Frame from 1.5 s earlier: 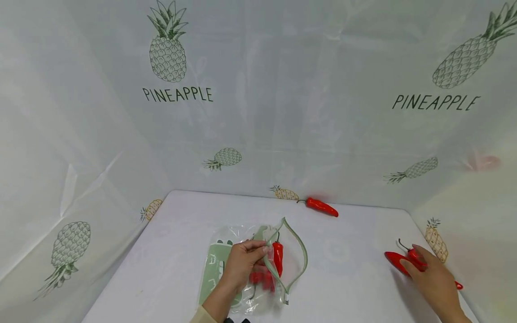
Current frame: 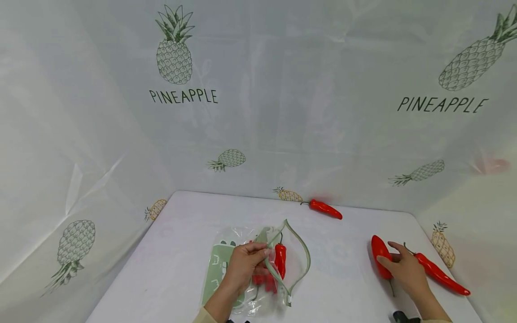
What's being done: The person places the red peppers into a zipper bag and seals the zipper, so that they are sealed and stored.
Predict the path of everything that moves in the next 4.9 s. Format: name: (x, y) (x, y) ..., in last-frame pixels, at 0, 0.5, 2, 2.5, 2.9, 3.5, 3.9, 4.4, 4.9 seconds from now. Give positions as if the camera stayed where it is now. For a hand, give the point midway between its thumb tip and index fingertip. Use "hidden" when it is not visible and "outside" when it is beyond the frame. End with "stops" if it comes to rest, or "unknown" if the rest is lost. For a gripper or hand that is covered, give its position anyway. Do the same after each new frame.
red pepper: (382, 257) (373, 246) (327, 232) (299, 240) (288, 251) (285, 255) (284, 253) (268, 271) hidden
left hand: (272, 252) (272, 252) (275, 251) (277, 250) (277, 248) (280, 246) (275, 242) stops
right hand: (390, 254) (382, 247) (334, 226) (304, 234) (291, 244) (283, 248) (284, 247) (284, 248) (291, 242)

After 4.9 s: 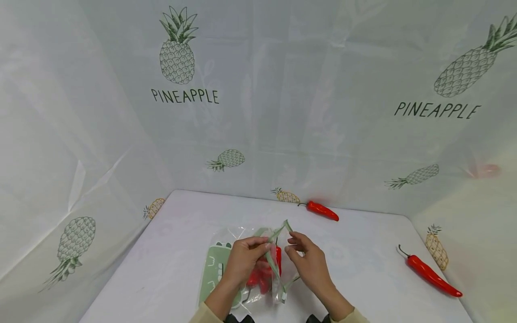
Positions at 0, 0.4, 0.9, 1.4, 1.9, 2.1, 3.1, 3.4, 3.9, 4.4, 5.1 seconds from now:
red pepper: (432, 276) (432, 276) (432, 276) (432, 276) (432, 276) (432, 276) (432, 276) (427, 271) (427, 279) (412, 270) (377, 255)
right hand: (289, 242) (293, 240) (308, 233) (324, 232) (347, 233) (367, 234) (427, 248) (434, 261) (426, 270) (415, 258) (385, 242)

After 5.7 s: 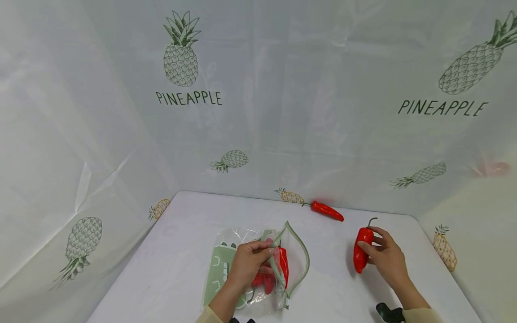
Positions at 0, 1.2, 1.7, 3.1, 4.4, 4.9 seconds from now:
red pepper: (362, 249) (331, 246) (318, 251) (283, 264) stops
right hand: (371, 238) (338, 235) (323, 238) (279, 256) (283, 259) (289, 249)

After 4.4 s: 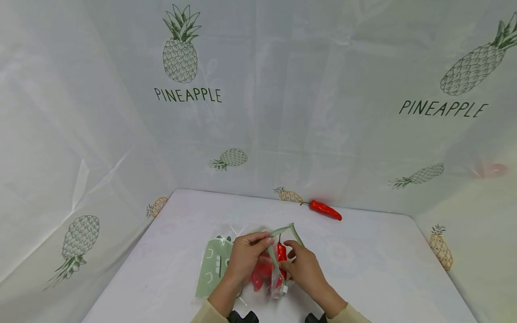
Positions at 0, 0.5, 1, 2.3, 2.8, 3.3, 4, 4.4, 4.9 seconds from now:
red pepper: (325, 210) (325, 210) (325, 210) (325, 210) (324, 208) (324, 208) (319, 226) (316, 229) (314, 228)
left hand: (274, 240) (275, 242) (275, 244) (277, 246) (277, 246) (278, 248) stops
right hand: (282, 258) (289, 248) (301, 236) (331, 203) (331, 200) (330, 206) (324, 216) (311, 223) (312, 221)

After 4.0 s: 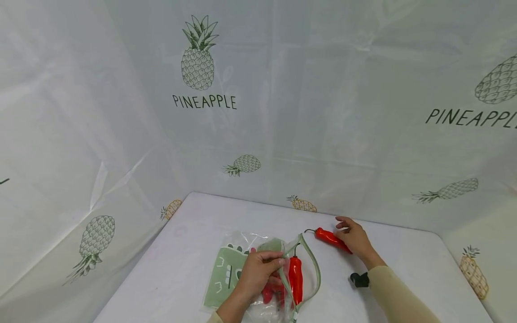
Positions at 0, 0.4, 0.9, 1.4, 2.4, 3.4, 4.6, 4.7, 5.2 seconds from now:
red pepper: (333, 240) (329, 242) (327, 241) (331, 240) (338, 245) (326, 251) (293, 272) stops
left hand: (288, 261) (287, 261) (288, 263) (291, 262) (293, 260) (292, 257) (291, 249) (291, 248) (284, 239)
right hand: (339, 228) (324, 235) (325, 233) (334, 229) (343, 233) (332, 240) (293, 265) stops

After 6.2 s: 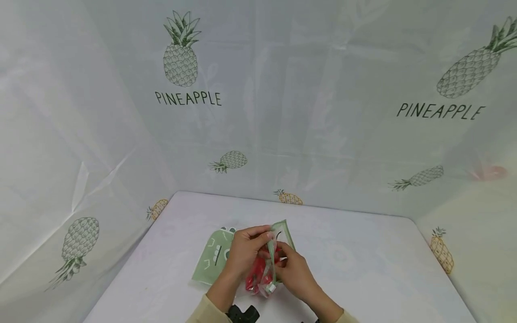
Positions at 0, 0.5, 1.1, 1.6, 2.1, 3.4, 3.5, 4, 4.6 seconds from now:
clear zipper bag with green cartoon print: (243, 259) (245, 260) (248, 262) (249, 263) (251, 266) (253, 266) (254, 265) (261, 256) (280, 241)
red pepper: (275, 263) (276, 262) (278, 267) (281, 270) (282, 272) hidden hidden hidden hidden
left hand: (275, 235) (272, 236) (275, 243) (279, 249) (282, 252) (292, 280) (291, 291) outside (275, 275)
right hand: (271, 259) (289, 247) (306, 224) (296, 226) (293, 233) (301, 231) (302, 231) (308, 222) (333, 227)

